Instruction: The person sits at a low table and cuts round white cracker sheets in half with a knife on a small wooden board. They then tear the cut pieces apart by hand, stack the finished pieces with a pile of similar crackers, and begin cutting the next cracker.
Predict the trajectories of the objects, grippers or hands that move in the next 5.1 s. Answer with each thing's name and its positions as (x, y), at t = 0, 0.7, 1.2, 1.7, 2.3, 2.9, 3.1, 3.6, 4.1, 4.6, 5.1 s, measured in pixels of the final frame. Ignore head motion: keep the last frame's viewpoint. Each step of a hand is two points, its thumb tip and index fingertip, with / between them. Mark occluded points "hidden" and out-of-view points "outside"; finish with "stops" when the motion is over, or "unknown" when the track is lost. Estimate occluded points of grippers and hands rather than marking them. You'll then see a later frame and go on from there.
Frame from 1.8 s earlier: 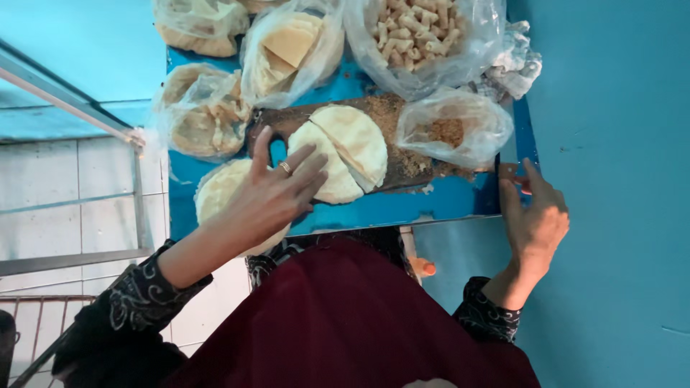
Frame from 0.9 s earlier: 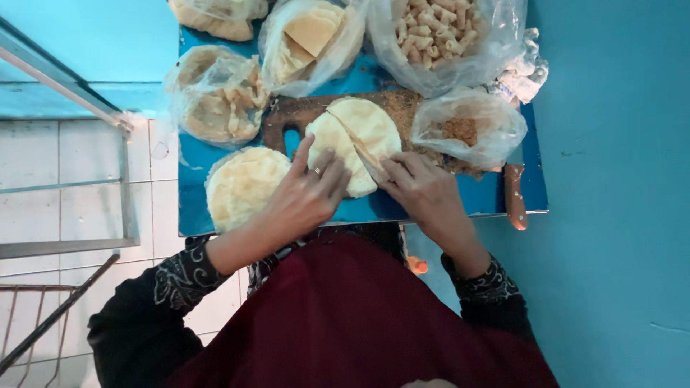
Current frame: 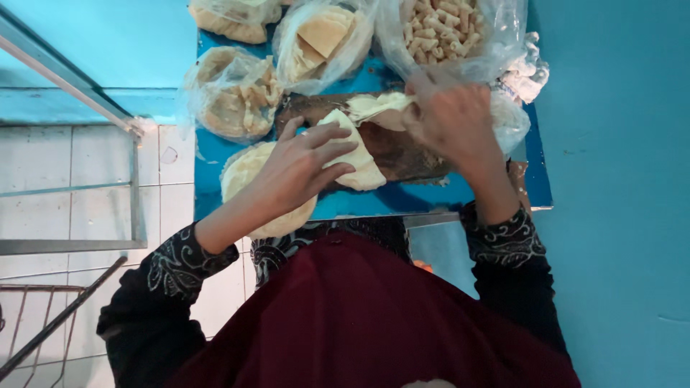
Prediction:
half-round stack of white cracker sheets: (383, 109) (372, 110) (351, 153) (371, 197) (381, 196) (379, 162) (387, 154) (374, 122) (355, 132) (374, 132) (383, 102)
half-round stack of white cracker sheets: (350, 154) (365, 164) stops
left hand: (349, 173)/(352, 150) (330, 110)/(356, 123) (345, 150)/(355, 123) (362, 202)/(383, 166) (380, 210)/(396, 173) (348, 175)/(377, 77) (358, 163)/(387, 89) (301, 195)/(331, 163) (340, 154)/(327, 115) (332, 113)/(367, 120) (321, 107)/(370, 124)
right hand: (412, 105)/(417, 92) (387, 117)/(403, 100) (381, 177)/(392, 142) (386, 168)/(377, 97) (387, 151)/(378, 105) (398, 149)/(401, 83) (404, 140)/(412, 78) (395, 111)/(397, 80) (375, 127)/(373, 104) (401, 131)/(405, 104) (400, 101)/(403, 68)

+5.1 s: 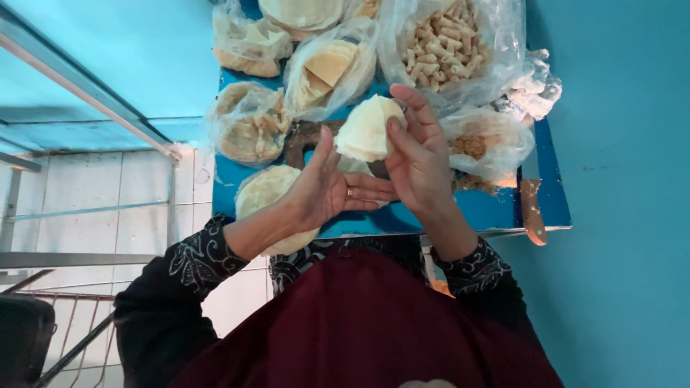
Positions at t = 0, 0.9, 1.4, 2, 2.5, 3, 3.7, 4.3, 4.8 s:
half-round stack of white cracker sheets: (369, 128) (353, 135) (354, 155) (345, 165) (328, 149) (328, 149) (328, 149) (341, 166) (348, 164)
half-round stack of white cracker sheets: (356, 167) (356, 167) (356, 167) (342, 175) (319, 156) (319, 156) (330, 166) (337, 173) (345, 170)
left hand: (322, 131)/(373, 145) (335, 141)/(313, 65) (349, 139)/(328, 78) (342, 141)/(347, 103) (306, 153)/(312, 137) (295, 224)/(286, 177) (331, 174)/(337, 176) (328, 151)/(336, 148) (329, 169)/(340, 156)
right hand: (394, 125)/(397, 94) (362, 167)/(367, 117) (370, 181)/(380, 140) (365, 185)/(369, 166) (323, 215)/(306, 200) (312, 183)/(310, 177) (373, 194)/(366, 169) (368, 196)/(357, 181) (374, 196)/(368, 184)

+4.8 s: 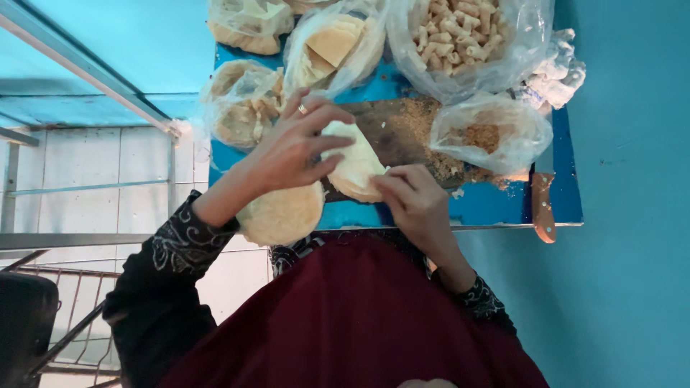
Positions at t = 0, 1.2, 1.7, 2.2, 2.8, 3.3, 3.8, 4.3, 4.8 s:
knife with wooden handle: (543, 175) (543, 175) (543, 175) (544, 175) (638, 175) (616, 190) (560, 157) (409, 173) (403, 168)
half-round stack of white cracker sheets: (354, 162) (352, 164) (358, 155) (359, 160) (359, 164) (362, 169) (407, 109) (368, 152) (361, 147)
half-round stack of white cracker sheets: (350, 168) (350, 174) (356, 163) (355, 166) (356, 170) (359, 174) (406, 115) (368, 158) (360, 153)
left hand: (335, 161)/(346, 147) (350, 155)/(350, 155) (347, 205)/(359, 174) (345, 138)/(337, 115) (354, 146)/(347, 104) (354, 154)/(350, 125) (393, 106)/(375, 44) (350, 153)/(335, 127) (347, 159)/(334, 134)
right hand: (381, 189)/(374, 177) (360, 165)/(369, 161) (568, 221)/(547, 200) (529, 205)/(554, 186) (625, 228)/(634, 206) (605, 252)/(615, 218) (575, 220)/(576, 172) (434, 206)/(431, 175) (433, 214)/(434, 180)

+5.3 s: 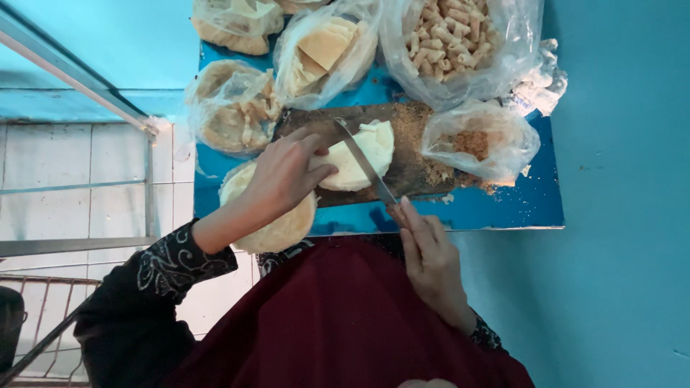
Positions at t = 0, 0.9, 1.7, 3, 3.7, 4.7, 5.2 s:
knife with wooden handle: (383, 191) (376, 193) (376, 192) (376, 186) (378, 189) (525, 168) (529, 171)
left hand: (332, 171)/(321, 155) (327, 173)/(368, 146) (321, 176)/(364, 153) (334, 178)/(366, 154) (333, 176)/(366, 152) (339, 177)/(325, 135) (353, 178)/(350, 146)
right hand: (402, 229)/(404, 197) (391, 237)/(396, 203) (393, 237)/(399, 205) (392, 227)/(393, 195) (394, 236)/(395, 205) (519, 193)/(530, 172) (523, 191)/(545, 166)

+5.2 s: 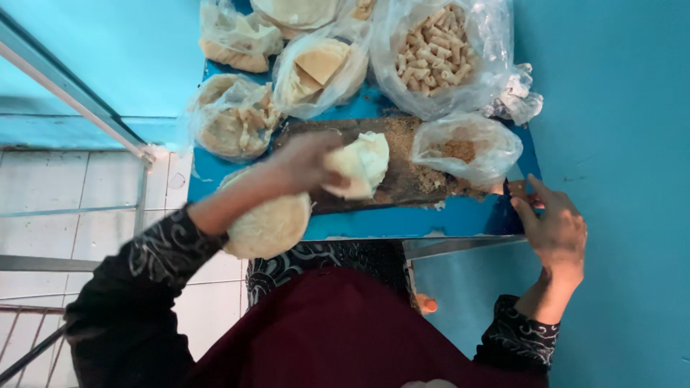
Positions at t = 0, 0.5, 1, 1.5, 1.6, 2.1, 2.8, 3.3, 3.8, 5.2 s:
quarter-round stack of cracker pieces: (347, 171) (319, 82) (314, 88) (306, 82) (300, 87) stops
quarter-round stack of cracker pieces: (373, 154) (373, 154) (367, 159) (376, 146) (355, 108) (324, 46) (318, 58) (326, 63) stops
stack of round white cracker sheets: (265, 214) (265, 214) (265, 214) (265, 214) (265, 214) (265, 214) (261, 213) (280, 222) (370, 170) (342, 171)
left hand: (346, 184)/(344, 154) (301, 72)/(297, 68) (307, 68)/(316, 17) (293, 97)/(297, 57) (283, 95)/(290, 54) (280, 79)/(278, 51) (261, 214)/(224, 186) (272, 215)/(250, 209) (331, 193)/(296, 155) (346, 200)/(307, 158)
right hand: (513, 201)/(531, 176) (545, 197)/(570, 174) (384, 162)/(344, 140) (389, 155)/(373, 134) (362, 119)/(347, 95) (316, 44)/(319, 19) (337, 77)/(327, 39) (335, 118)/(319, 79) (397, 174)/(404, 173) (348, 202)/(346, 197)

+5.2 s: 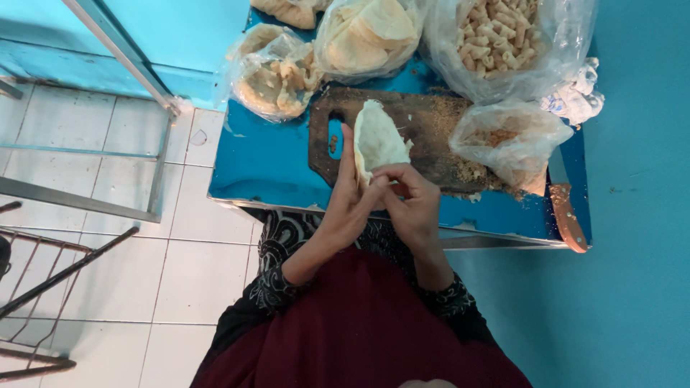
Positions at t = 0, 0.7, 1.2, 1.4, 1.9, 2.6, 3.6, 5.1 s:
stack of round white cracker sheets: (381, 145) (372, 165) (376, 174) (370, 177) (211, 163) (268, 172) (345, 169) (245, 190)
single thin round cracker sheet: hidden hidden hidden hidden (435, 159) (377, 136) (382, 133) (384, 133)
left hand: (379, 178)/(345, 127) (349, 168)/(354, 169) (348, 172)/(347, 167) (353, 171)/(347, 168) (188, 167)/(186, 166) (251, 168)/(249, 166) (350, 193)/(345, 175) (222, 179)/(225, 160)
right hand: (378, 180)/(378, 175) (387, 167)/(400, 149) (384, 172)/(388, 150) (384, 167)/(386, 157) (453, 141)/(453, 123) (398, 148)/(409, 109) (374, 179)/(364, 167) (394, 120)/(393, 120)

